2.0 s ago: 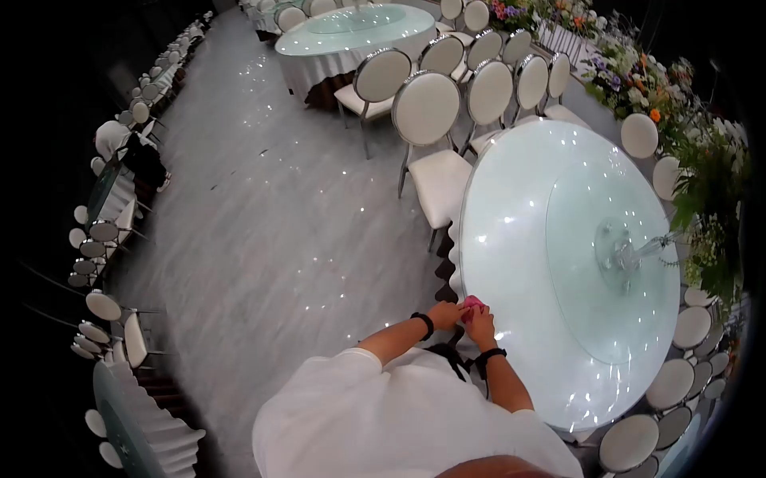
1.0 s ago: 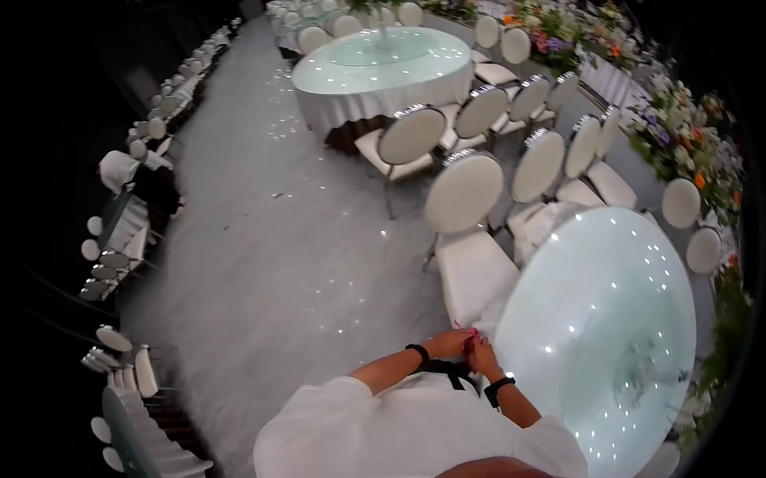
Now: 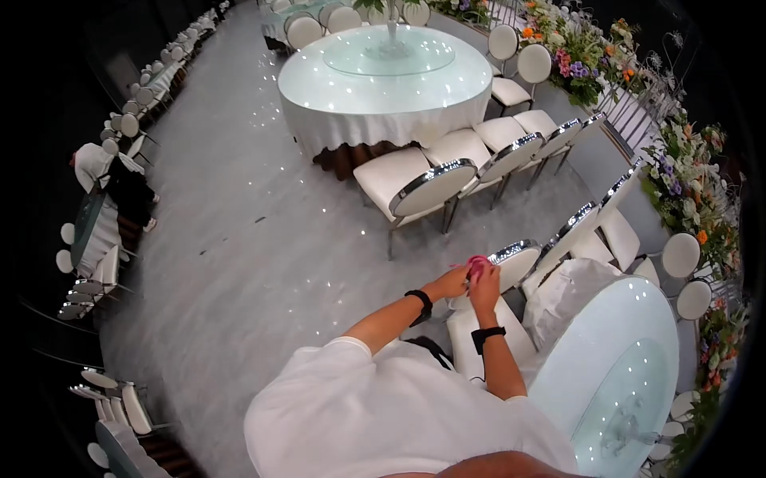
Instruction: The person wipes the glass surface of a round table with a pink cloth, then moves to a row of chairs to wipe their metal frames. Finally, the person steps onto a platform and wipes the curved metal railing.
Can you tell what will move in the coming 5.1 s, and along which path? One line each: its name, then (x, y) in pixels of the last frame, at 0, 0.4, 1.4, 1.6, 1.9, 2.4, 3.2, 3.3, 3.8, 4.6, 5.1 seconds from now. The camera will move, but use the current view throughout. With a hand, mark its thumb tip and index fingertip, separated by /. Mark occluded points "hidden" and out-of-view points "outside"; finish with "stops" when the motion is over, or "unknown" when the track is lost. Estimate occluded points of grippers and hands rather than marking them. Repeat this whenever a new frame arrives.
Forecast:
pink cloth: (476, 268) (511, 251) (448, 166) (438, 160) (421, 170) (458, 153) (427, 164) (409, 176) (362, 171) (319, 99) (318, 95)
left hand: (469, 281)/(478, 262) (501, 269)/(510, 248) (439, 164)/(440, 157) (427, 159)/(429, 155) (411, 176)/(413, 174) (449, 160)/(459, 144) (424, 164)/(431, 158) (410, 177)/(418, 173) (355, 169)/(364, 166) (311, 103)/(315, 101) (317, 101)/(320, 95)
right hand: (479, 269)/(485, 258) (515, 248)/(521, 240) (456, 162)/(453, 154) (445, 154)/(443, 147) (428, 165)/(426, 158) (462, 150)/(461, 149) (433, 158)/(439, 147) (415, 167)/(421, 155) (365, 174)/(363, 165) (323, 99)/(317, 95) (320, 97)/(322, 93)

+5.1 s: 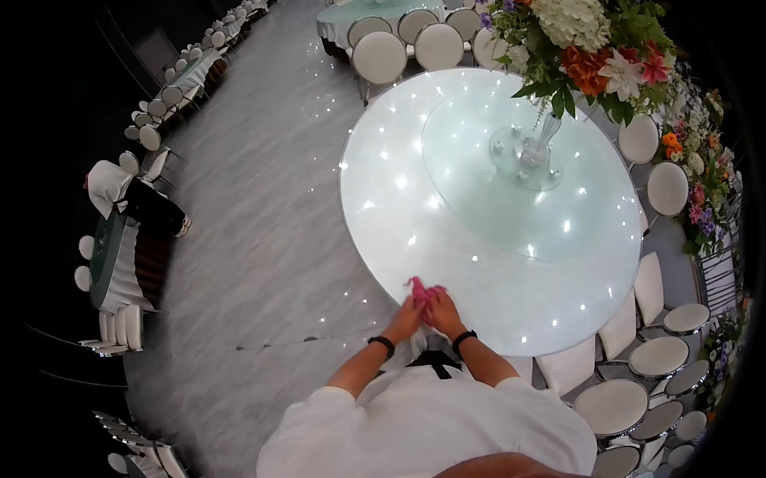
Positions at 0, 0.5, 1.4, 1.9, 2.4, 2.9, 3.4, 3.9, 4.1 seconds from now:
pink cloth: (423, 298) (433, 309) (372, 248) (383, 278) (372, 251) (347, 197) (340, 173) (360, 180) (349, 170)
left hand: (421, 313)/(425, 297) (417, 321)/(425, 310) (362, 257)/(371, 246) (369, 279)/(377, 282) (367, 245)/(367, 247) (338, 195)/(345, 192) (332, 185)/(336, 181) (352, 171)/(352, 182) (354, 161)/(350, 169)
right hand: (427, 306)/(429, 292) (435, 330)/(434, 308) (372, 260)/(374, 243) (381, 283)/(395, 274) (369, 258)/(382, 254) (349, 200)/(362, 195) (344, 175)/(348, 163) (364, 185)/(372, 179) (347, 165)/(362, 163)

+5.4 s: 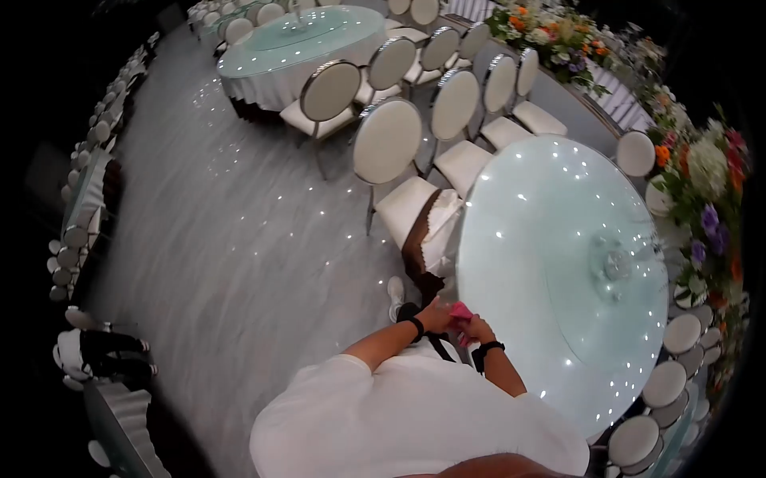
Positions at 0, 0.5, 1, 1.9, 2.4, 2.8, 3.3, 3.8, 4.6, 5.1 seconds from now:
pink cloth: (460, 317) (399, 229) (347, 115) (343, 132) (319, 123) (305, 78) (307, 73) (334, 62) (319, 64) (324, 65)
left hand: (443, 325)/(451, 315) (389, 223)/(390, 220) (336, 126)/(336, 124) (339, 130)/(339, 123) (317, 125)/(317, 118) (298, 86)/(296, 80) (295, 78)/(296, 82) (327, 72)/(331, 62) (316, 68)/(321, 65) (316, 70)/(321, 67)
right hand: (458, 324)/(467, 324) (406, 235)/(407, 222) (357, 123)/(359, 111) (346, 135)/(351, 134) (324, 129)/(329, 131) (313, 78)/(316, 71) (311, 73)/(315, 67) (344, 60)/(349, 56) (317, 68)/(324, 58) (321, 64)/(328, 58)

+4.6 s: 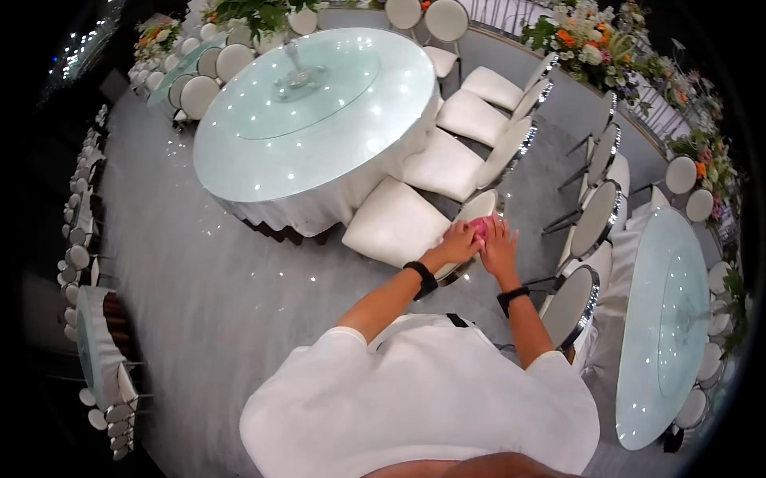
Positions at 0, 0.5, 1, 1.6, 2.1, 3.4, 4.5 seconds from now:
pink cloth: (481, 229) (485, 227) (475, 245) (402, 263) (317, 223) (315, 160) (232, 187)
left hand: (481, 242)/(476, 225) (475, 239)/(471, 224) (464, 264)/(459, 244) (402, 255)/(403, 255) (306, 229)/(304, 223) (308, 182)/(315, 162) (233, 198)/(239, 186)
right hand: (481, 239)/(488, 217) (481, 227)/(489, 211) (464, 256)/(464, 235) (407, 265)/(416, 268) (323, 220)/(329, 218) (320, 158)/(331, 147) (234, 182)/(239, 165)

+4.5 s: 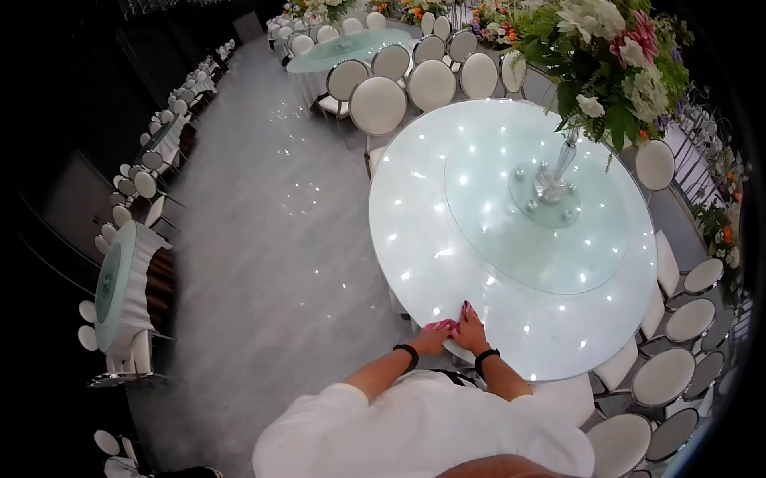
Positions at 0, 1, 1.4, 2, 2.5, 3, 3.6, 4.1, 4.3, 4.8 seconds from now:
pink cloth: (445, 326) (401, 264) (372, 245) (388, 245) (371, 201) (378, 191) (391, 143) (374, 138) (363, 111) (357, 72)
left hand: (442, 343)/(454, 327) (388, 284)/(397, 266) (371, 250)/(371, 243) (381, 244)/(384, 238) (369, 198)/(369, 196) (368, 185)/(369, 183) (385, 142)/(386, 148) (371, 136)/(372, 143) (359, 107)/(360, 112) (351, 74)/(352, 73)
right hand: (455, 326)/(468, 303) (398, 265)/(415, 239) (371, 250)/(374, 225) (391, 248)/(403, 228) (367, 205)/(372, 191) (379, 198)/(387, 187) (381, 150)/(394, 138) (377, 138)/(377, 131) (367, 116)/(367, 109) (360, 75)/(364, 71)

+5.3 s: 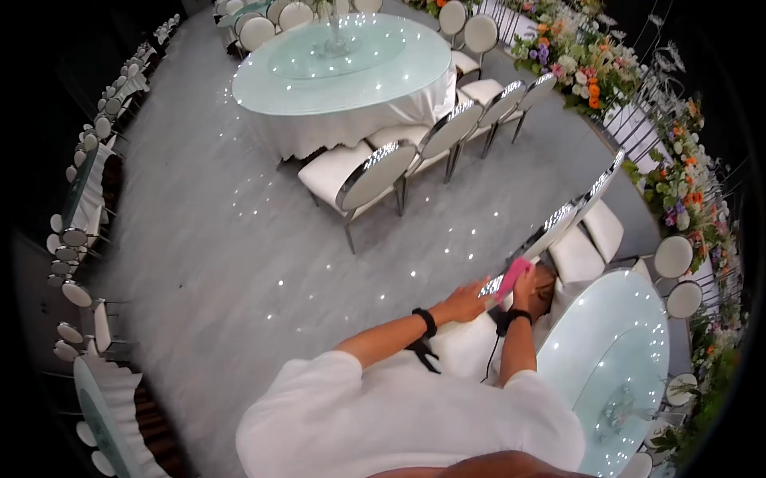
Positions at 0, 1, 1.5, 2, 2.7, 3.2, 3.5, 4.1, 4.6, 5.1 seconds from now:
pink cloth: (512, 276) (408, 203) (366, 174) (355, 157) (407, 137) (372, 147) (355, 161) (381, 152) (358, 172) (353, 175)
left hand: (483, 305)/(494, 292) (408, 223)/(417, 215) (352, 166)/(355, 170) (345, 168)/(348, 166) (403, 141)/(404, 141) (356, 162)/(358, 157) (352, 161)/(342, 148) (369, 136)/(367, 139) (353, 11)/(352, 21) (247, 66)/(257, 72)
right hand: (522, 264)/(525, 261) (409, 200)/(420, 202) (377, 181)/(382, 173) (363, 152)/(360, 141) (412, 138)/(408, 131) (384, 134)/(380, 134) (366, 158)/(356, 157) (393, 141)/(383, 136) (361, 160)/(352, 155) (359, 162)/(356, 158)

